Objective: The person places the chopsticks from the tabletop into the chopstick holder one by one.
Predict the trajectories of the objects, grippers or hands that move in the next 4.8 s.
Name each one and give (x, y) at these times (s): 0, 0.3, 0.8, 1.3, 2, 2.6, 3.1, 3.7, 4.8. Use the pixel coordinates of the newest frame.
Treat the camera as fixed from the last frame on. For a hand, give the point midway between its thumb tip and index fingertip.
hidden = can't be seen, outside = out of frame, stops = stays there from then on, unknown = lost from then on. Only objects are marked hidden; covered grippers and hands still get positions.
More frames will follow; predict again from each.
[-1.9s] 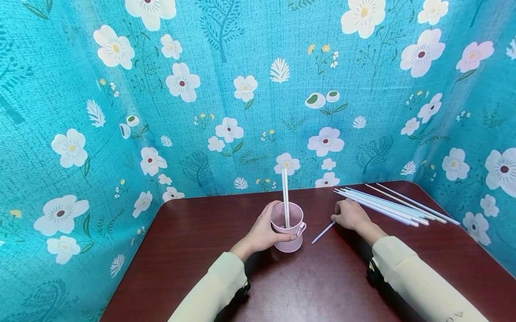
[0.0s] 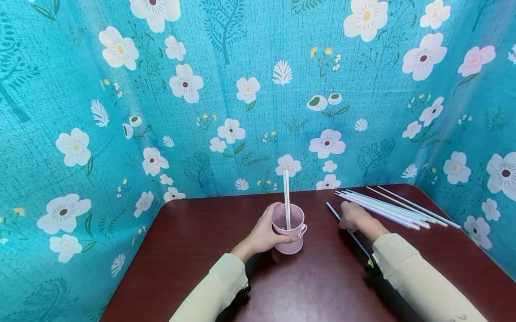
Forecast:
light blue chopstick: (348, 230) (344, 226) (336, 217) (328, 196) (320, 174) (309, 173) (304, 188) (299, 197) (291, 201)
right hand: (348, 223) (345, 220) (335, 206) (330, 188) (325, 168) (312, 171) (308, 182) (302, 196) (296, 203)

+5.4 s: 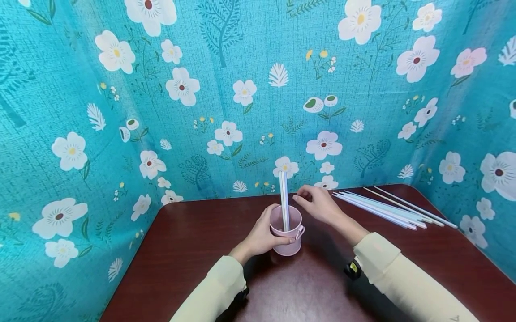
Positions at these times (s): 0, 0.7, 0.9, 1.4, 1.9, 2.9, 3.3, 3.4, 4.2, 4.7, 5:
light blue chopstick: hidden hidden hidden hidden (368, 208) (364, 209) (363, 211) (361, 213) (344, 219) (336, 228) (336, 231)
right hand: (299, 198) (334, 193) (342, 195) (359, 200) (372, 207) (372, 212) (370, 214) (367, 214) (348, 219) (339, 223) (338, 225)

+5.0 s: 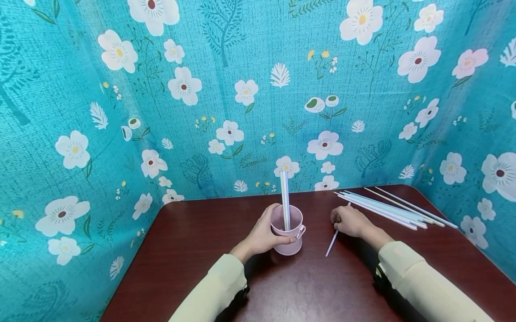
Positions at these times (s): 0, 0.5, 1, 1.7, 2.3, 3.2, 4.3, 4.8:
light blue chopstick: (337, 231) (340, 232) (345, 233) (347, 235) (346, 236) (330, 204) (315, 170) (310, 174)
right hand: (339, 225) (341, 218) (344, 221) (344, 227) (344, 226) (331, 193) (321, 162) (314, 170)

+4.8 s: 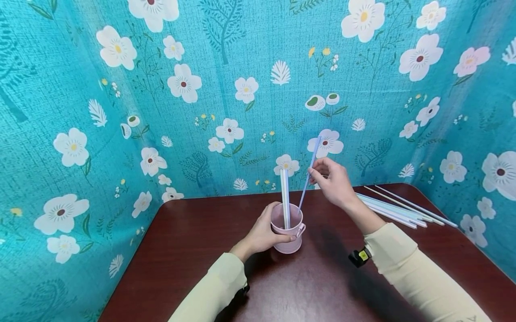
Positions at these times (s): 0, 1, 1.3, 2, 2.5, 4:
light blue chopstick: (310, 173) (297, 195) (294, 198) (290, 200) stops
right hand: (315, 169) (301, 191) (298, 196) (295, 201) (307, 196) (377, 208)

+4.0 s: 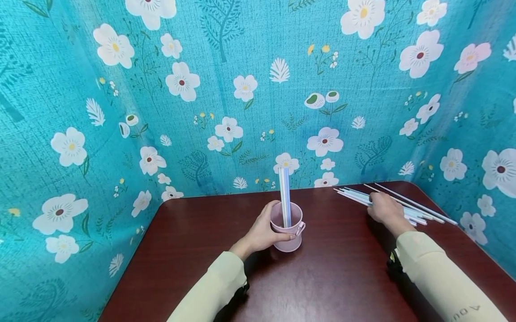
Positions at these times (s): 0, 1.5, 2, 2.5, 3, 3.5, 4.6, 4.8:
pale pink chopstick: (371, 207) (349, 213) (341, 217) (338, 220) (339, 227) (343, 226) (351, 230) (352, 231)
right hand: (377, 206) (355, 215) (345, 217) (341, 218) (341, 220) (346, 214) (350, 222) (350, 222)

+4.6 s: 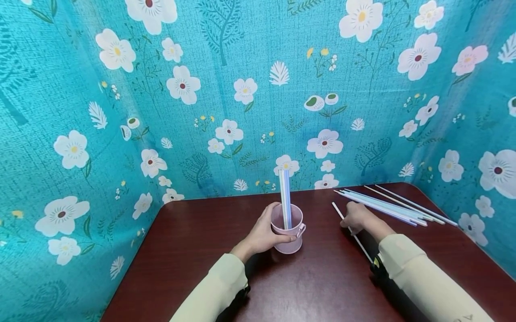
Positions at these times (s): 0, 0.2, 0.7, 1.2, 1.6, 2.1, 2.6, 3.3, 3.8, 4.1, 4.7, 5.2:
pale pink chopstick: (352, 232) (352, 232) (352, 233) (345, 215) (337, 199) (325, 183) (318, 171) (310, 180) (303, 189) (299, 194) (295, 197) (290, 200)
right hand: (350, 224) (350, 224) (351, 226) (345, 204) (339, 188) (330, 175) (324, 165) (316, 174) (308, 184) (304, 190) (298, 195) (294, 200)

